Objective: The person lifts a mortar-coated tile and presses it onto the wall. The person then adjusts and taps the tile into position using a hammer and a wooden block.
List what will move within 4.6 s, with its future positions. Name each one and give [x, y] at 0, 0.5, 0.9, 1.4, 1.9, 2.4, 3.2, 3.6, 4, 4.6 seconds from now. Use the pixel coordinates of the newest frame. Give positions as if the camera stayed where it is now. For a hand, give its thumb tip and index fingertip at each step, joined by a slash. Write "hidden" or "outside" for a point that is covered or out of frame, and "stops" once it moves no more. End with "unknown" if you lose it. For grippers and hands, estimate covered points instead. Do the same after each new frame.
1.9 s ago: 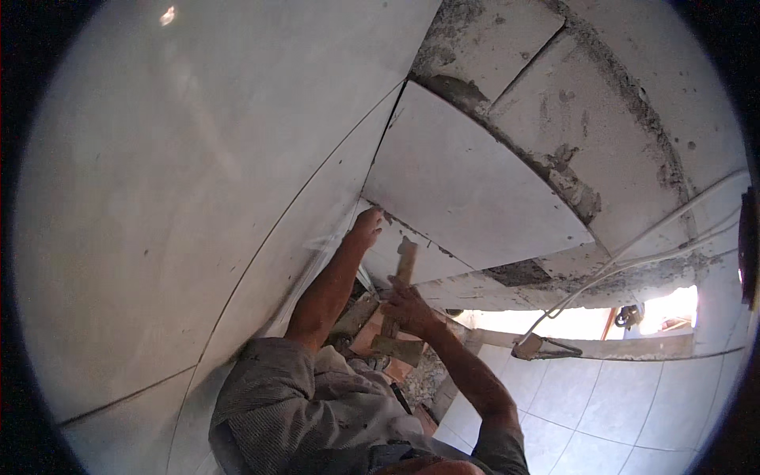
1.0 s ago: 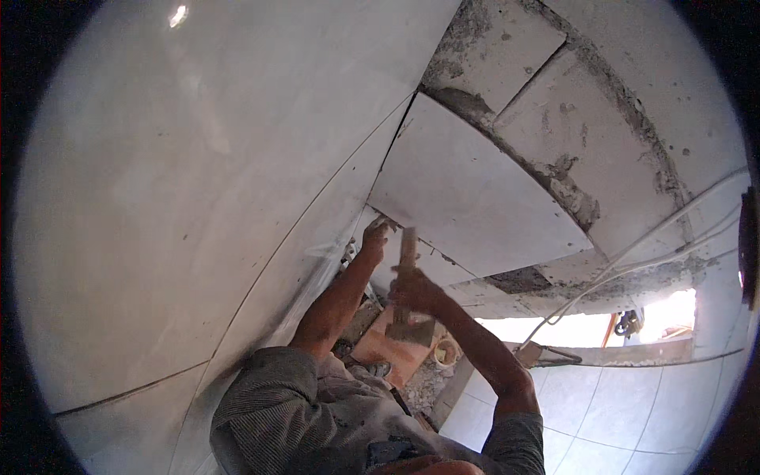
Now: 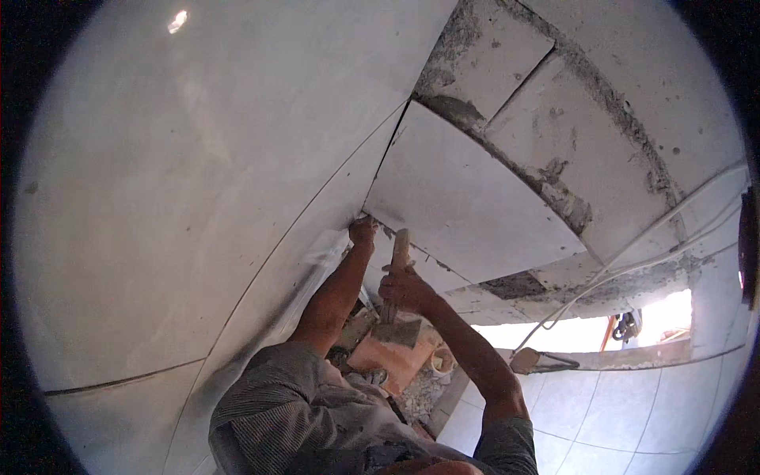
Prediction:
wooden-handled hatchet hammer: [394, 291] [406, 343] [415, 361] [430, 341] [395, 237] [392, 240] [429, 385] [422, 343] [406, 253] [370, 257]
left hand: [367, 212]/[370, 213] [389, 223]/[384, 222] [333, 193]/[328, 189] [393, 233]/[393, 231] [369, 227]/[372, 225] [369, 224]/[373, 224] [378, 219]/[376, 217] [380, 228]/[379, 222] [378, 224]/[380, 229] [324, 321]/[325, 326]
right hand: [391, 291]/[387, 283] [398, 349]/[399, 338] [401, 355]/[400, 348] [422, 347]/[429, 332] [394, 248]/[404, 238] [388, 255]/[398, 244] [421, 393]/[424, 395] [417, 354]/[424, 346] [402, 275]/[408, 263] [377, 249]/[371, 249]

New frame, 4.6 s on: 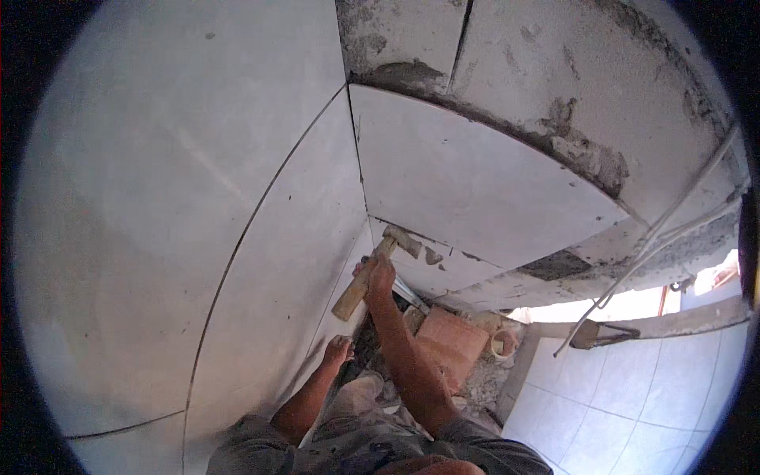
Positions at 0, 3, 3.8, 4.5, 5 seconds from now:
wooden-handled hatchet hammer: [375, 264] [412, 300] [360, 270] [416, 275] [400, 231]
left hand: [349, 337]/[351, 341] [371, 289]/[369, 286] [346, 336]/[345, 339] [353, 325]/[353, 329] [363, 301]/[365, 301]
right hand: [381, 253]/[375, 255] [413, 297]/[408, 299] [360, 256]/[358, 258] [411, 293]/[426, 279] [393, 245]/[406, 232]

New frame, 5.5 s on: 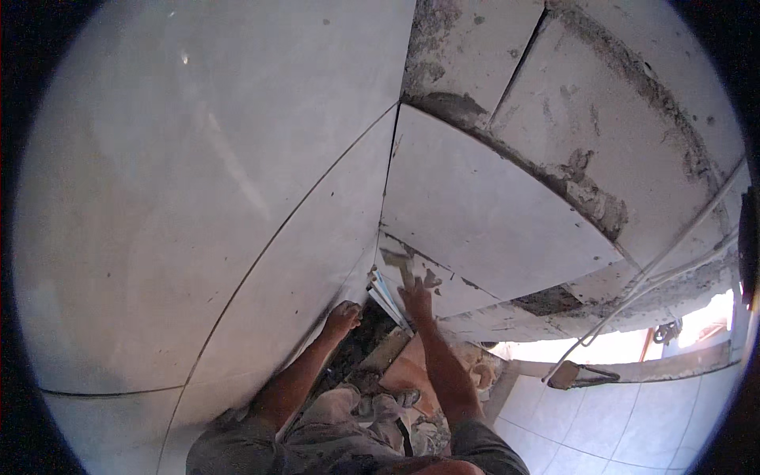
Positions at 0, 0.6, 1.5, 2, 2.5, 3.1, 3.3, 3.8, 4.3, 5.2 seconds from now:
wooden-handled hatchet hammer: [407, 275] [411, 263] [435, 373] [459, 432] [467, 436] [462, 412] [480, 391] [584, 383] [635, 329] [670, 318]
left hand: [359, 309]/[361, 309] [353, 303]/[356, 304] [383, 237]/[387, 241] [379, 226]/[383, 231] [381, 230]/[385, 235] [372, 303]/[372, 313] [386, 313]/[383, 321] [519, 154]/[509, 140] [507, 145]/[497, 131] [509, 151]/[502, 137]
right hand: [398, 290]/[411, 278] [399, 273]/[410, 270] [434, 387]/[441, 386] [452, 432]/[459, 435] [457, 437]/[464, 434] [452, 424]/[458, 425] [462, 405]/[464, 399] [589, 381]/[591, 366] [647, 334]/[645, 327] [680, 314]/[673, 300]

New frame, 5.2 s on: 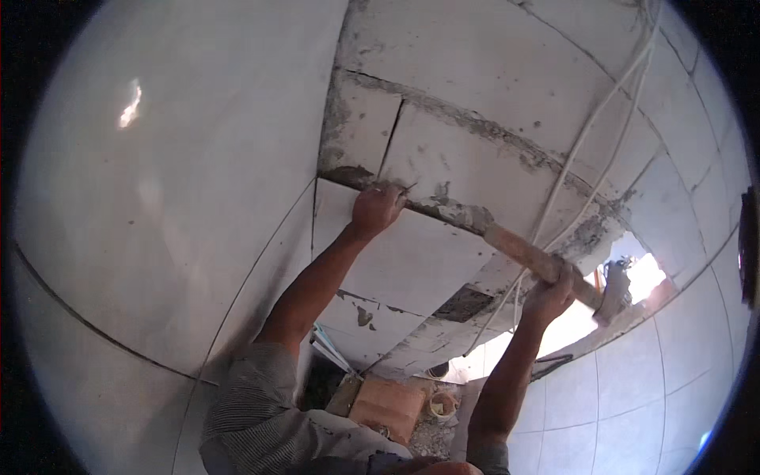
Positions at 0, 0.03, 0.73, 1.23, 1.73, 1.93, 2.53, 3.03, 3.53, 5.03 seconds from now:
wooden-handled hatchet hammer: [558, 273] [554, 263] [417, 143] [403, 141] [416, 142] [407, 146] [469, 383] [454, 397] [436, 177] [481, 424]
right hand: [565, 267]/[556, 261] [564, 254]/[555, 249] [404, 136]/[406, 140] [377, 142]/[384, 144] [385, 138]/[388, 142] [382, 146]/[386, 146] [448, 381]/[455, 371] [440, 398]/[445, 392] [429, 176]/[433, 169] [471, 433]/[477, 423]

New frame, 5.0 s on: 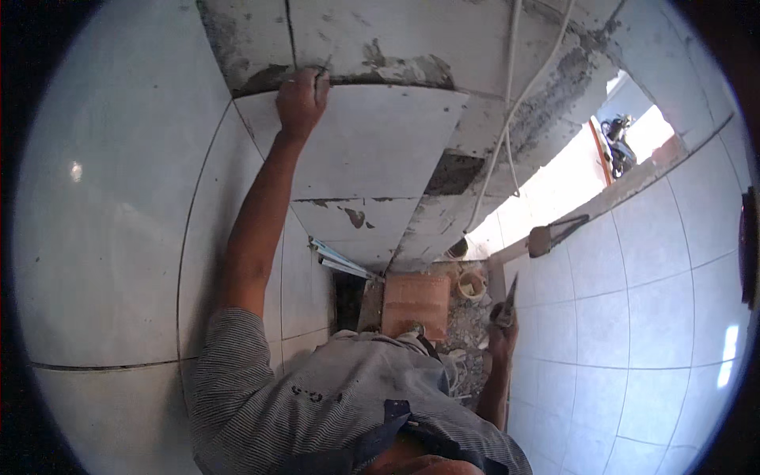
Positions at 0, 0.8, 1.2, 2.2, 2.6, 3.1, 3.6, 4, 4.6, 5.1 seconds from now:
wooden-handled hatchet hammer: [506, 309] [498, 337] [507, 345] [488, 313] [481, 310] [466, 303] [466, 312] [473, 312] [435, 293] [404, 274]
left hand: [328, 75]/[317, 75] [308, 213]/[306, 212] [312, 210]/[314, 211] [320, 213]/[321, 213] [312, 206]/[312, 207] [314, 204]/[315, 201] [313, 207]/[314, 207] [316, 205]/[315, 208] [315, 205]/[310, 208] [312, 137]/[288, 111]
right hand: [496, 321]/[501, 308] [487, 344]/[493, 330] [497, 353]/[501, 345] [484, 328]/[484, 316] [477, 326]/[476, 316] [459, 321]/[462, 308] [461, 327]/[462, 318] [466, 327]/[469, 314] [429, 310]/[429, 292] [407, 294]/[400, 270]

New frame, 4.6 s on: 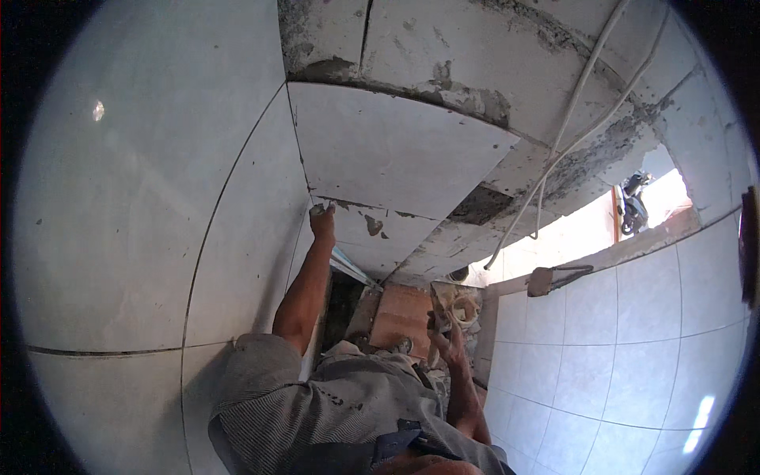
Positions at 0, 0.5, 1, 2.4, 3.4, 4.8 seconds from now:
wooden-handled hatchet hammer: [441, 317] [414, 293] [401, 290] [369, 267] [352, 258] [338, 249]
left hand: [333, 204]/[327, 204] [355, 138]/[336, 106] [394, 117]/[408, 76] [389, 99]/[395, 75] stops
right hand: [432, 333]/[434, 314] [414, 314]/[411, 288] [404, 301]/[394, 279] [365, 298]/[359, 284] [350, 302]/[342, 293] [344, 299]/[329, 280]

